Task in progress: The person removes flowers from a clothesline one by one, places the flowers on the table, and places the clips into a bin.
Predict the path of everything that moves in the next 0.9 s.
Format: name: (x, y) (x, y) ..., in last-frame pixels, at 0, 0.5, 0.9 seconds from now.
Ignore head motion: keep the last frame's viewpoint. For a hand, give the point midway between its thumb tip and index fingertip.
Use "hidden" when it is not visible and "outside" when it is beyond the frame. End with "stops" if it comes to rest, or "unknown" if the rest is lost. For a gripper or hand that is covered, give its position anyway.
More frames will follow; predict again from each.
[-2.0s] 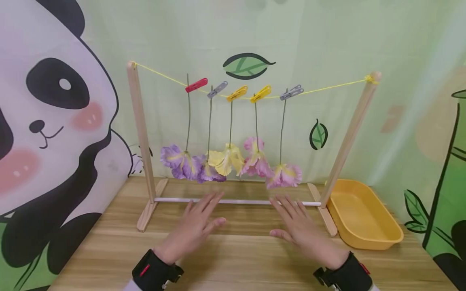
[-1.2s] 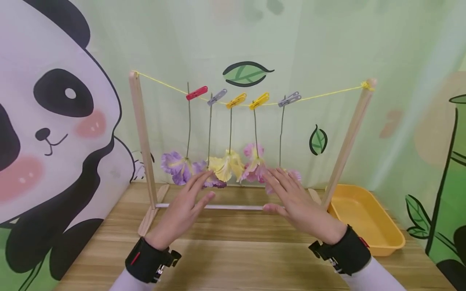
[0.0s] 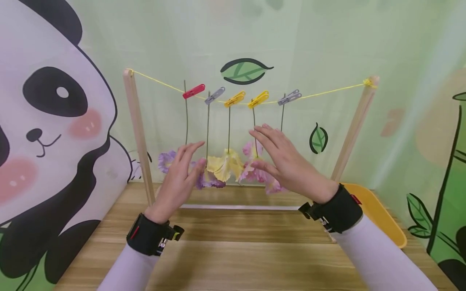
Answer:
left hand: (205, 151) (202, 137) (196, 129)
right hand: (247, 149) (243, 133) (235, 108)

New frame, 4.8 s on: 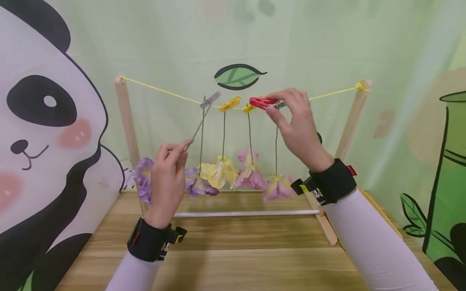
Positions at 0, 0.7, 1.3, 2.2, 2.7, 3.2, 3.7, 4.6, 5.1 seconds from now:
red clothespin: (261, 103) (343, 131) (366, 148) (355, 169) (346, 201) (348, 219) (348, 219) hidden hidden
purple flower with stem: (144, 179) (166, 196) (177, 206) (197, 233) (196, 243) (201, 245) stops
left hand: (190, 146) (210, 168) (226, 187) (239, 238) (239, 246) (241, 240) (244, 215) (229, 182) (221, 177)
right hand: (260, 107) (334, 134) (355, 151) (346, 169) (339, 197) unknown

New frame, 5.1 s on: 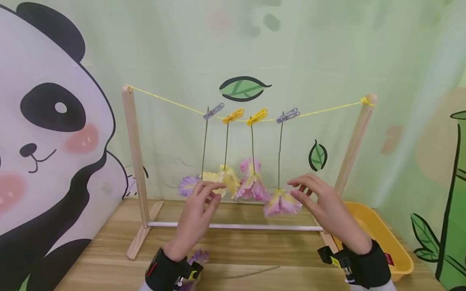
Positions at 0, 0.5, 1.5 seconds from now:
left hand: (223, 188) (215, 169) (207, 146)
right hand: (283, 185) (263, 150) (230, 112)

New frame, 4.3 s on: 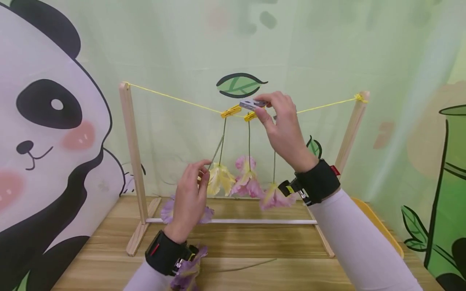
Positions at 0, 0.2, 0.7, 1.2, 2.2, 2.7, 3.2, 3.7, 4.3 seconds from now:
gray clothespin: hidden (268, 113) (305, 133) (332, 152) (370, 170) (349, 203) (343, 216) (345, 223) (345, 223)
purple flower with stem: hidden (185, 215) (179, 227) (169, 213) (195, 225) (192, 229) (190, 230) stops

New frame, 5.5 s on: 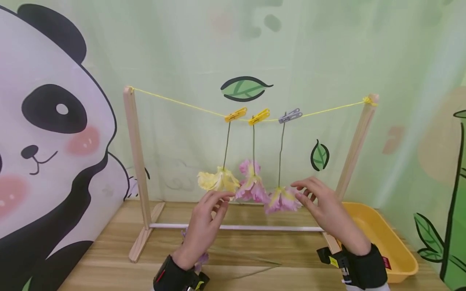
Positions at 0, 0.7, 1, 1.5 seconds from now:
left hand: (229, 194) (224, 169) (222, 154) unknown
right hand: (284, 188) (270, 148) (255, 123) unknown

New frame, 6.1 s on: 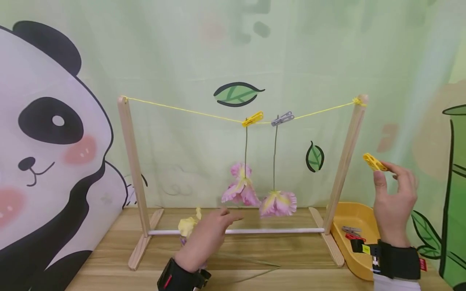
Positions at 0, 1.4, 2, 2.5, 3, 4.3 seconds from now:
yellow clothespin: (375, 162) hidden (355, 227) (355, 227) hidden hidden
yellow flower with stem: (191, 226) (206, 241) stops
left hand: (232, 214) (239, 244) (239, 245) (247, 234) (252, 221) (238, 172)

